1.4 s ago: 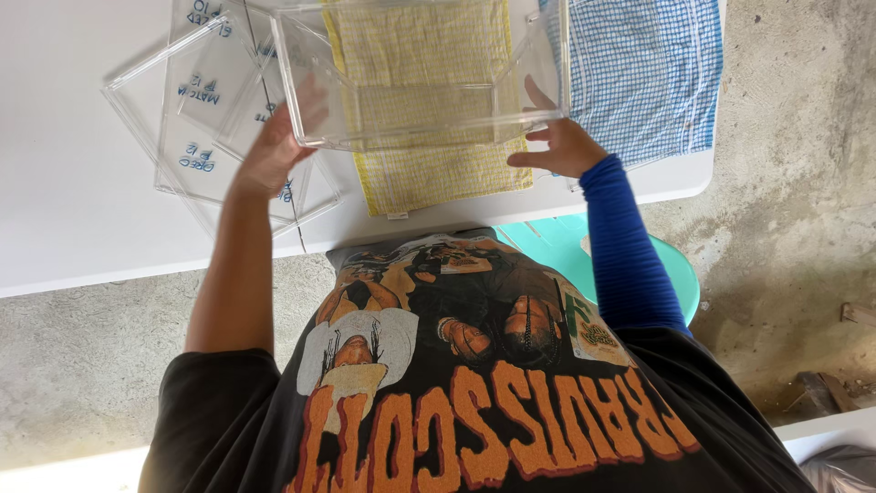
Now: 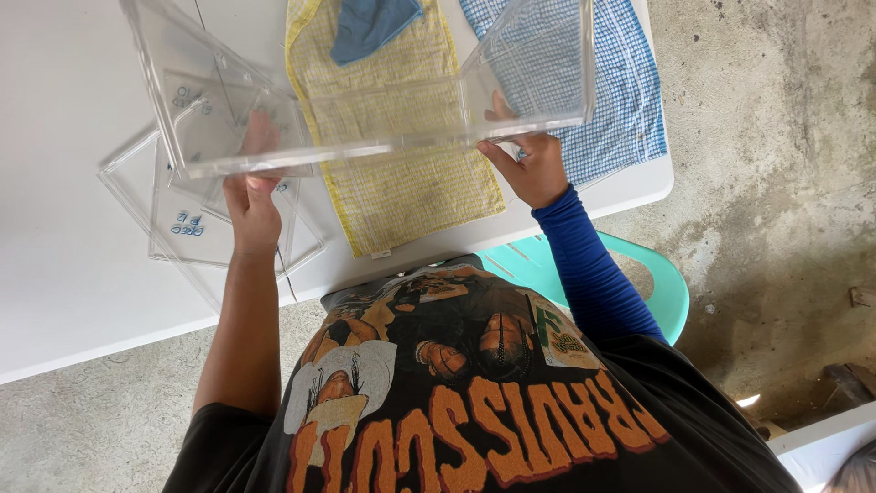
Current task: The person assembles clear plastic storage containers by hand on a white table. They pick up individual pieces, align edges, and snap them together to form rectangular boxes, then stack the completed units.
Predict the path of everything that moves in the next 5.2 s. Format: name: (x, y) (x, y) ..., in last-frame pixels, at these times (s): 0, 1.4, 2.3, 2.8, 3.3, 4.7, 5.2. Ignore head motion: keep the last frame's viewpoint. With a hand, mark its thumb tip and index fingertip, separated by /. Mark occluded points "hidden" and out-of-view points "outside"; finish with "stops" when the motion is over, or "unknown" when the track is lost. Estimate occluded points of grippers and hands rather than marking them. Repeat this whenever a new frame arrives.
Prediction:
clear plastic box body: (383, 89) (419, 187) (413, 112) stops
left hand: (252, 176)/(256, 120) (317, 153)/(317, 178) (292, 123)/(306, 121) (306, 128)/(307, 112) (299, 138)/(299, 117) (332, 177)/(327, 147) (332, 177)/(326, 148)
right hand: (479, 147)/(486, 122) (494, 125)/(504, 146) (536, 65)/(505, 102) (538, 69)/(528, 63) (537, 56)/(524, 47) (550, 94)/(551, 51) (552, 92)/(552, 48)

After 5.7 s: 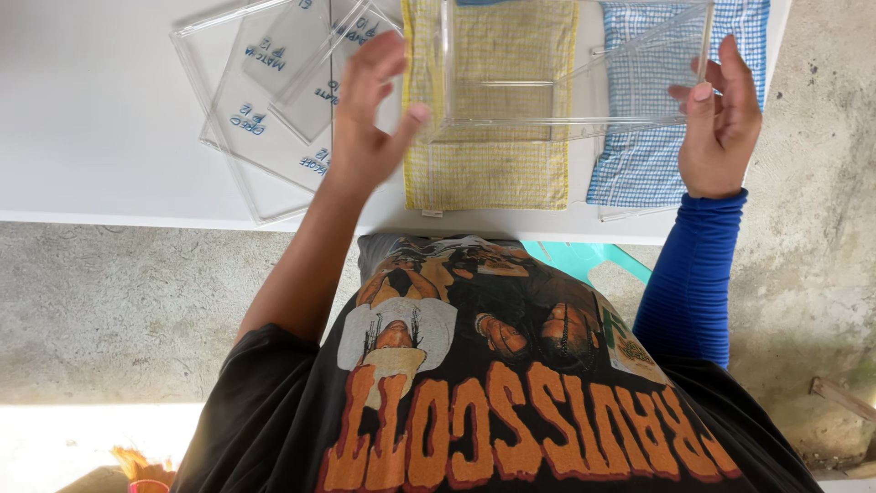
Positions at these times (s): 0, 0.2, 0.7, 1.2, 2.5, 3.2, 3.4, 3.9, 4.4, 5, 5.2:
clear plastic box body: (547, 79) (553, 80) (553, 71) (547, 60) (527, 58) (516, 65) (528, 67) (543, 69) (542, 69) (551, 69) (550, 67)
plain clear plastic lid panel: (281, 103) (281, 103) (292, 111) (259, 80) (527, 117) (522, 125) (529, 126) (544, 128) (547, 125) stops
left hand: (417, 106)/(396, 57) (290, 103)/(266, 92) (250, 189)/(249, 189) (193, 151)/(218, 167) (417, 162)/(415, 157) (445, 145)/(403, 87) (453, 127)/(444, 84) (456, 119)/(465, 95) (457, 121)/(462, 95) (462, 119)/(465, 81) (463, 115)/(465, 76)
right hand: (697, 91)/(728, 45) (717, 92)/(737, 53) (700, 76)/(724, 36) (681, 74)/(713, 30) (657, 91)/(678, 42) (633, 106)/(656, 73) (638, 112)/(663, 82) (644, 114)/(668, 84) (643, 109)/(669, 80) (650, 103)/(674, 76) (647, 108)/(682, 75)

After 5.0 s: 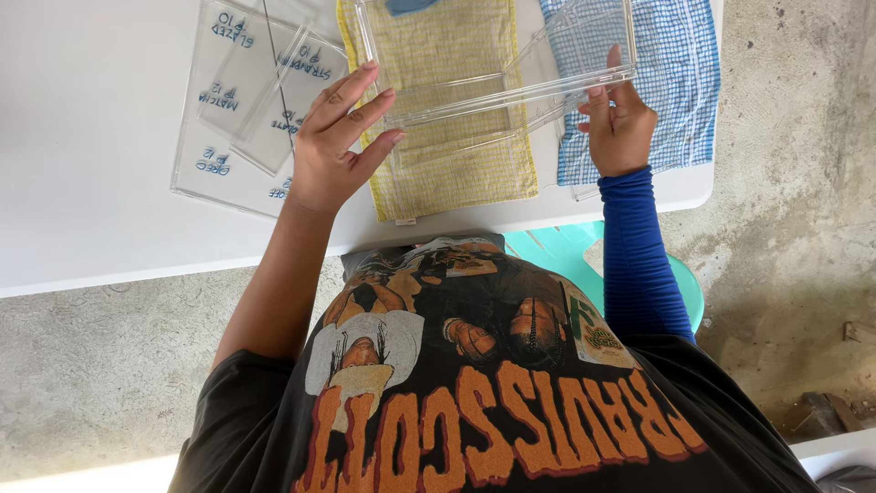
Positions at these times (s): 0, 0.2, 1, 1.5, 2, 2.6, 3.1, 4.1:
clear plastic box body: (482, 68) (480, 67) (459, 41) (459, 38) (467, 44) (451, 44) (445, 41) (464, 52)
plain clear plastic lid panel: (486, 123) (485, 122) (458, 85) (458, 91) (457, 115) (456, 109) (457, 106) (464, 95)
left hand: (402, 134)/(393, 98) (401, 130)/(392, 94) (355, 34)/outside (348, 39)/outside (351, 110)/(340, 56) (348, 85)/(342, 32) (356, 77)/(345, 11) (351, 46)/outside
right hand: (592, 82)/(611, 50) (590, 86)/(618, 47) (604, 6)/(582, 4) (595, 16)/(575, 21) (588, 85)/outside (583, 65)/outside (591, 45)/outside (596, 33)/outside

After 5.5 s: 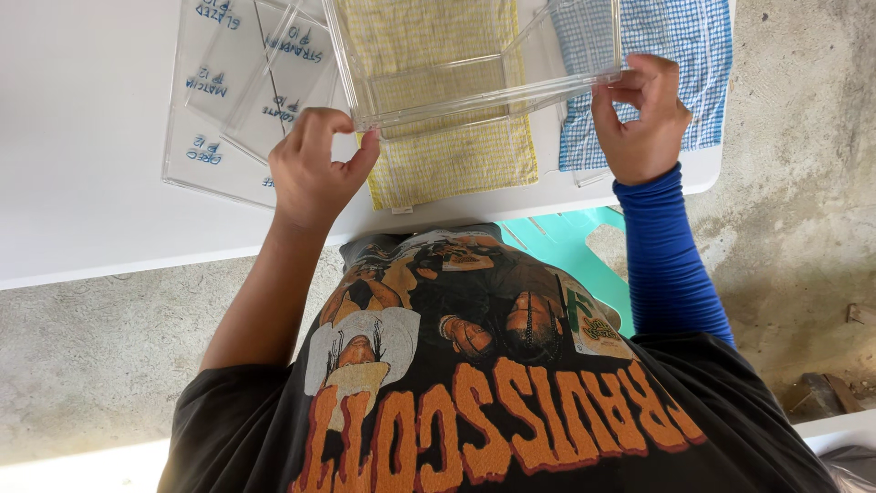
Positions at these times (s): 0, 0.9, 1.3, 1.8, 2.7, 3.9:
clear plastic box body: (463, 62) (486, 52) stops
plain clear plastic lid panel: (476, 126) (470, 128) (473, 123) (504, 132) (530, 97) (525, 84)
left hand: (371, 124)/(345, 124) (354, 118)/(337, 121) (348, 108)/(334, 114) (401, 112)/(377, 111) (403, 179)/(379, 90) (433, 94)/(430, 92)
right hand: (605, 86)/(633, 66) (614, 83)/(623, 85) (644, 64)/(651, 65) (661, 66)/(670, 67) (632, 126)/(621, 125) (670, 46)/(701, 4)

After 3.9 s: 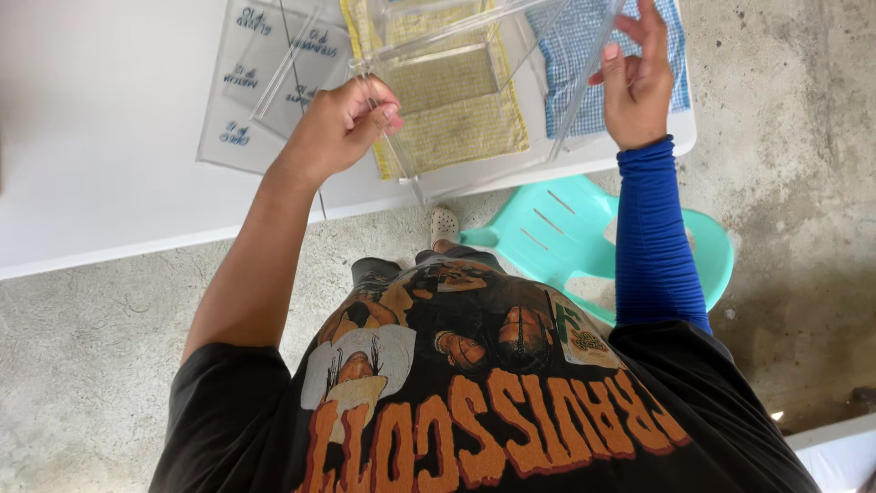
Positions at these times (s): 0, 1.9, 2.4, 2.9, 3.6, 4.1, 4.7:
clear plastic box body: (441, 41) (441, 41) (441, 41) (441, 41) (441, 41) (441, 41) (424, 82)
plain clear plastic lid panel: (479, 96) (421, 148) (405, 112) (446, 152) (436, 137) (445, 134) (437, 129)
right hand: (616, 49)/(639, 8) (584, 33)/(585, 33) (586, 72)/(581, 69) (563, 105)/(573, 99) (538, 103)/(552, 98) (550, 100)/(564, 94) (546, 93)/(552, 81)

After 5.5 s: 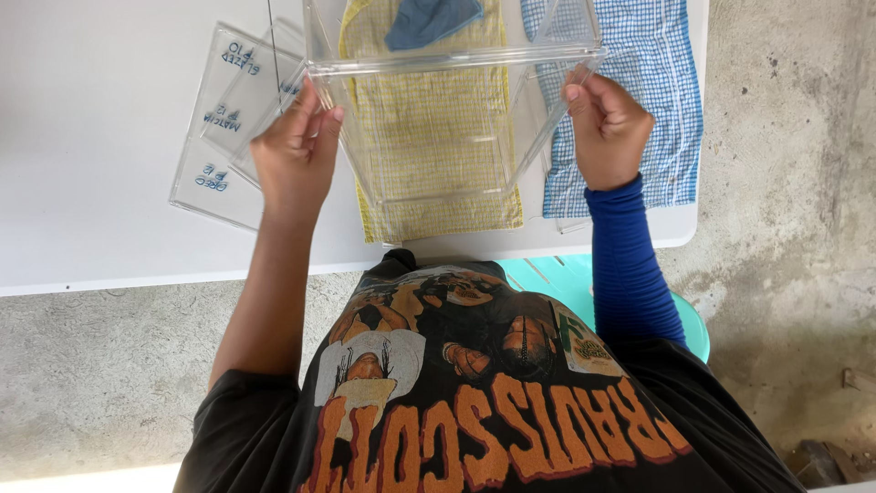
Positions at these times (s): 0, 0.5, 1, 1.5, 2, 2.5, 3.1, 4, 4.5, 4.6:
clear plastic box body: (445, 99) (439, 147) (440, 136) (442, 125) stops
plain clear plastic lid panel: (449, 134) (439, 145) (439, 140) (441, 136) (441, 135) (433, 141) stops
left hand: (335, 109)/(314, 76) (347, 72)/(344, 56) (364, 71)/(352, 65) (361, 51)/(345, 36) (355, 45)/(352, 29) (345, 31)/(348, 35) (342, 31)/(346, 34) (341, 33)/(349, 37) (341, 34)/(352, 40) (344, 36)/(355, 43)
right hand: (571, 90)/(574, 75) (540, 63)/(539, 72) (513, 66)/(519, 71) (517, 59)/(526, 56) (513, 50)/(523, 44) (512, 38)/(513, 30) (509, 28)/(513, 20) (515, 28)/(502, 35) stops

